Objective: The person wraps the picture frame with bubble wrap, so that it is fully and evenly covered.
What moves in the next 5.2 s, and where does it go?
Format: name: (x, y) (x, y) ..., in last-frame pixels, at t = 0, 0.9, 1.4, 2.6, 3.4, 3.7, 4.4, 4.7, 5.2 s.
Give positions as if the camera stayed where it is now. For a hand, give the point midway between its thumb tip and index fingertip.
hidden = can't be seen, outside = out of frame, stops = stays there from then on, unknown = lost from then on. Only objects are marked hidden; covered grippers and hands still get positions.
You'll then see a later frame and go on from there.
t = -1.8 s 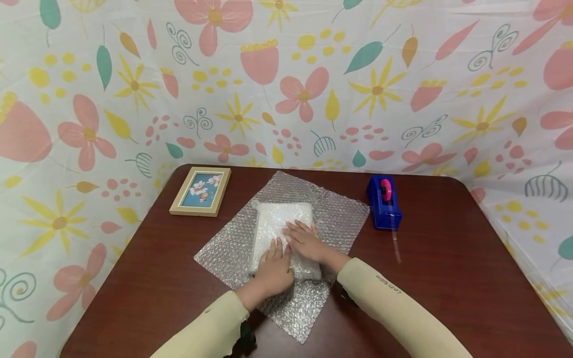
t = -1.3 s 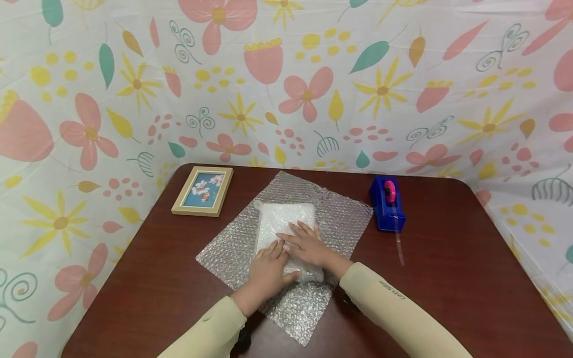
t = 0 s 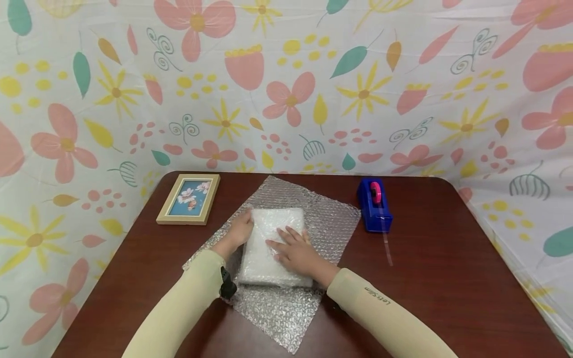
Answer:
left hand: (260, 212) (264, 210) (262, 218) (266, 223) (260, 212) (261, 212) (261, 211) (266, 216) (263, 212)

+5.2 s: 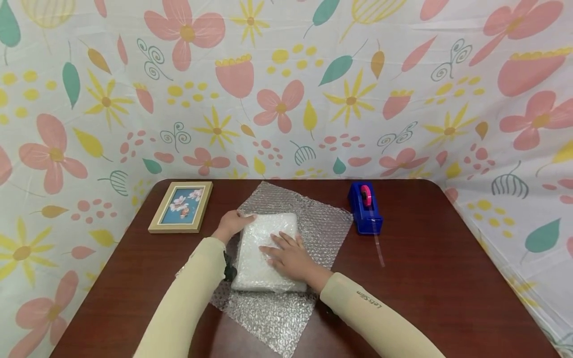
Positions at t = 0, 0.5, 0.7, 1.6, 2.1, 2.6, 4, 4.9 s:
strip of clear tape: (379, 251) (379, 251) (379, 251) (379, 251) (379, 251) hidden (374, 241) (368, 239)
left hand: (256, 217) (277, 257) (279, 269) stops
right hand: (273, 254) (274, 254) (274, 254) (274, 252) (281, 242) unknown

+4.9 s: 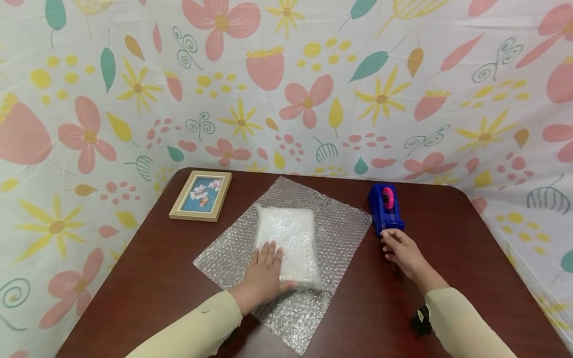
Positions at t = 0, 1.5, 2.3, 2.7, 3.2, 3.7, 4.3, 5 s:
strip of clear tape: (388, 244) (287, 237) (273, 239) (274, 238) (273, 239) (277, 240) (281, 241) (285, 243)
right hand: (390, 233) (292, 233) (280, 238) (282, 237) (278, 236) (285, 237) (295, 242) (304, 245)

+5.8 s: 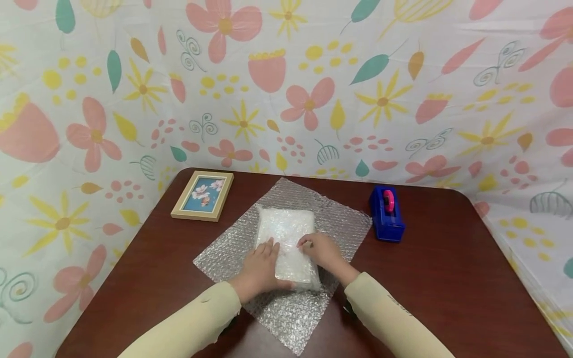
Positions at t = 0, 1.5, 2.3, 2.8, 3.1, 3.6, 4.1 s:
bubble-wrapped white package: (287, 248) (287, 248) (287, 247) (286, 247) (285, 246) (284, 246) (279, 239)
left hand: (295, 263) (294, 264) (294, 263) (282, 255) (265, 254) (266, 256) (261, 251)
right hand: (309, 248) (313, 243) (321, 257) (318, 263) (318, 258) (320, 253) (318, 249)

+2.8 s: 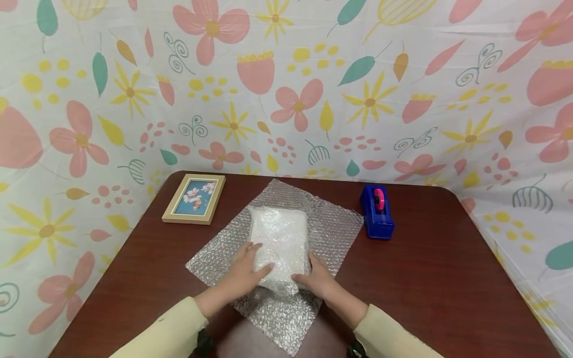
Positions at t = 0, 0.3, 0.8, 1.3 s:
left hand: (276, 255) (258, 255) (259, 257) (254, 252)
right hand: (311, 262) (311, 257) (313, 252) (311, 248)

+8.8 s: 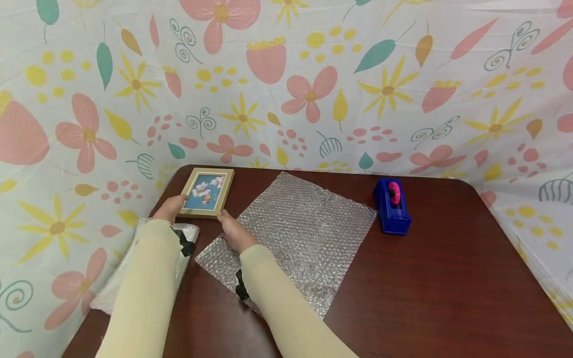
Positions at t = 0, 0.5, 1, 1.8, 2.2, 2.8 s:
wooden picture frame with flower picture: (205, 192) (205, 192) (204, 191) (211, 188) (223, 193) (239, 205)
right hand: (230, 211) (231, 213) (240, 211) (254, 213) (269, 213) (283, 220)

